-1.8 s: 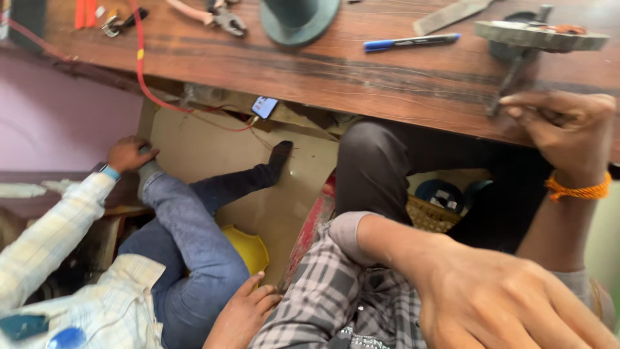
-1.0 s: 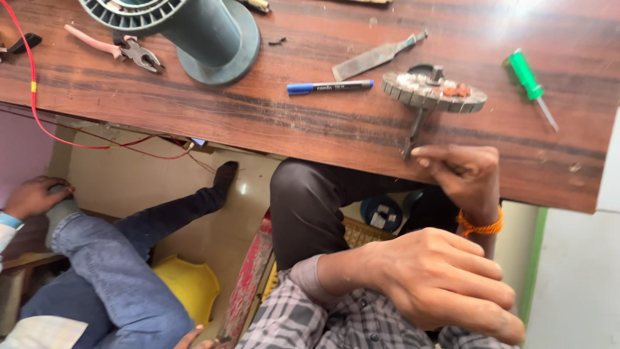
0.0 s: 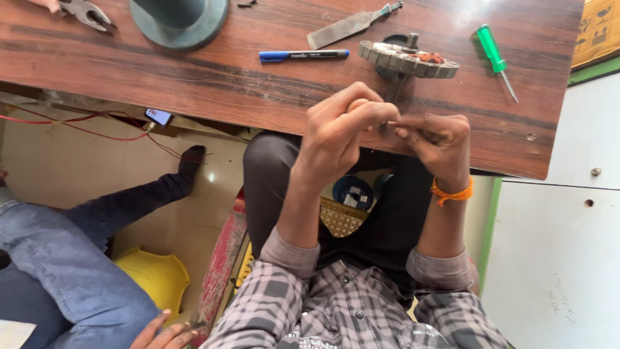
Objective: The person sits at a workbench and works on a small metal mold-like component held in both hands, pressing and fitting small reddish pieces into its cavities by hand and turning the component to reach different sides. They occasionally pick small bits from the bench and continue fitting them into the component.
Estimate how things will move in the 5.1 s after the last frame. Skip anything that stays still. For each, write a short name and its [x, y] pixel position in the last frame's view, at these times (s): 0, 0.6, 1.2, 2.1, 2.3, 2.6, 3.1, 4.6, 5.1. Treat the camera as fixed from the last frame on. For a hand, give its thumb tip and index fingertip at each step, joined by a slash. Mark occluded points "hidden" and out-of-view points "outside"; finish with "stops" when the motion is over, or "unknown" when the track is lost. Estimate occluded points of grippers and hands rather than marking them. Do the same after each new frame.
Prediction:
round metal stator with copper coils and shaft: [408, 60] [418, 41] [416, 35] [416, 44] [421, 40] [430, 32] [429, 31] [424, 36] [427, 38]
left hand: [372, 114]/[389, 112] [410, 87]/[416, 59] [408, 72]/[414, 45] [408, 77]/[411, 60] [415, 73]/[418, 56] [420, 63]/[420, 47] [416, 61]/[416, 43] [409, 65]/[413, 61] [418, 57]/[423, 54]
right hand: [398, 129]/[397, 119] [408, 113]/[407, 104] [411, 98]/[410, 87] [418, 110]/[416, 100] [421, 109]/[421, 99] [426, 103]/[427, 93] [418, 106]/[424, 88] outside/[474, 16] unknown

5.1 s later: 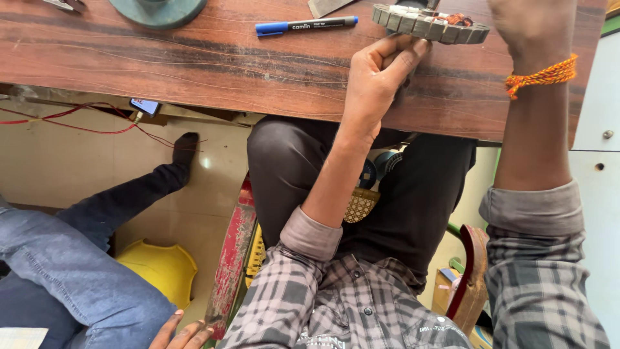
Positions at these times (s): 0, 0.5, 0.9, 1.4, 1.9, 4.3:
round metal stator with copper coils and shaft: [430, 24] [442, 30] [436, 37] [436, 45] [428, 46] hidden
thin copper winding wire: hidden hidden [447, 61] [449, 57] [410, 84] [440, 55]
left hand: [422, 48]/[427, 42] [417, 51]/outside [412, 55]/[439, 14] [413, 62]/[438, 15] [403, 61]/[430, 28] unknown

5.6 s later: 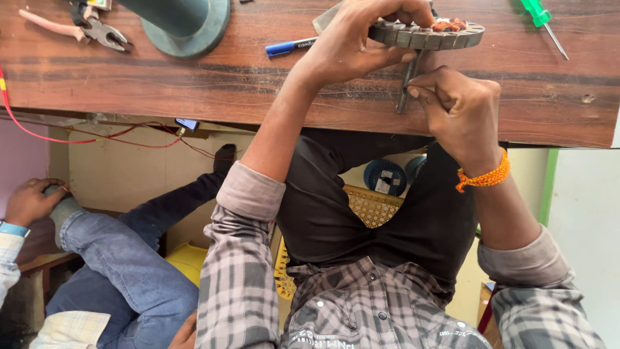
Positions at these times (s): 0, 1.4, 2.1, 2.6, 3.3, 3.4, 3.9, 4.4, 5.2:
round metal stator with copper coils and shaft: [426, 35] [425, 24] [432, 20] [435, 24] [435, 26] [431, 27] [440, 27] [438, 26] [438, 17]
left hand: [414, 57]/[423, 20] [421, 48]/[446, 23] [391, 63]/[426, 41] [393, 75]/[416, 48] [391, 73]/[415, 51] [389, 76]/[410, 55] [388, 77]/[409, 54] [388, 69]/[413, 51] [396, 66]/[420, 42]
right hand: [415, 86]/[416, 82] [428, 81]/[427, 73] [421, 91]/[418, 79] [414, 98]/[413, 85] [416, 104]/[411, 98] [415, 105]/[407, 97] [415, 106]/[412, 98] [420, 109]/[415, 102] [420, 100]/[417, 93]

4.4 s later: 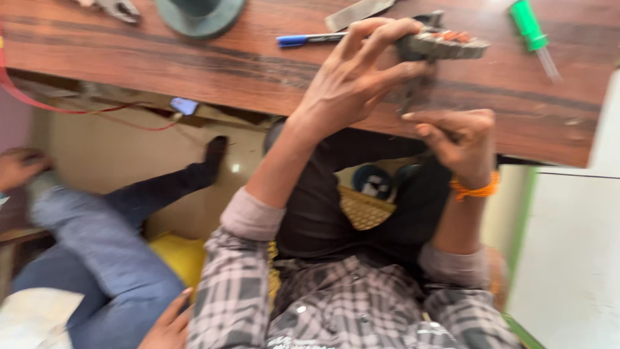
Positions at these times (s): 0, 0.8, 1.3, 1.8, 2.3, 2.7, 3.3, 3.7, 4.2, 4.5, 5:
thin copper winding wire: hidden hidden hidden hidden hidden [451, 20] [494, 5] [507, 26] [467, 62] [488, 29] [452, 72]
left hand: [392, 81]/[417, 67] [399, 79]/[425, 59] [397, 87]/[421, 64] [398, 86]/[412, 66] [407, 81]/[410, 65] [421, 59]/[410, 51] [426, 56]/[476, 14] [437, 59]/outside [434, 57]/[442, 4] [430, 59]/[448, 23] [429, 58]/[438, 30]
right hand: [418, 122]/[414, 115] [419, 114]/[416, 107] [416, 117]/[412, 109] [420, 111]/[417, 105] [446, 101]/[446, 84] [460, 3]/outside outside [531, 14]/[535, 7] [474, 70]/[477, 66] [503, 19]/[508, 20] [455, 86]/[456, 84]

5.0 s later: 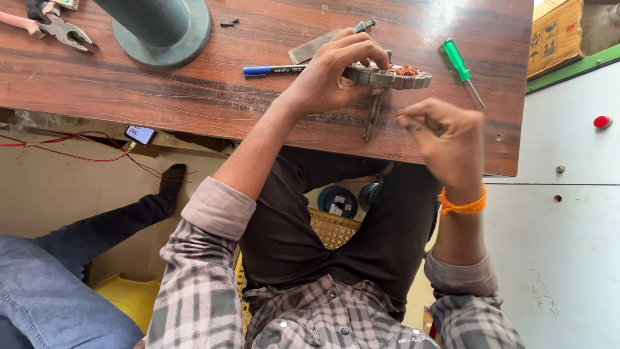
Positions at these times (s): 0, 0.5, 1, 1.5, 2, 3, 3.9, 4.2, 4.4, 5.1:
thin copper winding wire: [399, 103] [402, 99] [411, 88] [394, 98] [378, 105] hidden [382, 63] [389, 59] [401, 57] [403, 90]
left hand: [379, 91]/[384, 68] [377, 91]/[387, 67] [376, 95]/[392, 45] [372, 99]/[382, 69] [373, 96]/[387, 51] [379, 97]/[365, 96] [374, 94]/[364, 95] [372, 93]/[368, 93] [376, 100]/[379, 97] [386, 95]/[399, 54]
right hand: [403, 115]/[403, 113] [406, 110]/[410, 113] [413, 99]/[416, 101] [399, 113]/[403, 111] [381, 128]/[379, 118] [401, 93]/[407, 91] [391, 50]/[391, 50] [399, 44]/[402, 40] [412, 45]/[419, 41] [408, 95]/[412, 94]

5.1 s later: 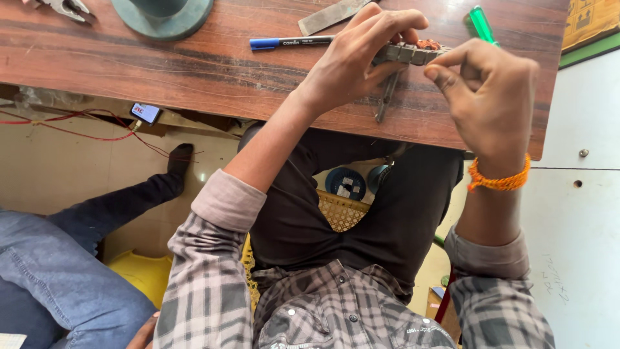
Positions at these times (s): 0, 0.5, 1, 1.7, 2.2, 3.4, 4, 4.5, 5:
thin copper winding wire: [426, 61] hidden hidden hidden hidden hidden [400, 80] hidden hidden
left hand: [406, 67]/[424, 19] [389, 76]/[413, 68] [393, 83]/[386, 72] [390, 75]/[378, 71] [388, 68]/[383, 68] [403, 69]/[422, 22] [398, 68]/[413, 36] [384, 87]/[385, 77] [394, 71]/[375, 72]
right hand: [431, 66]/[436, 65] [407, 89]/[406, 83] [425, 94]/[430, 88] [406, 79]/[409, 74] [407, 25]/[410, 24] [471, 11]/[482, 14] [400, 92]/[403, 87] [414, 114]/[418, 109] [416, 41]/[422, 41]

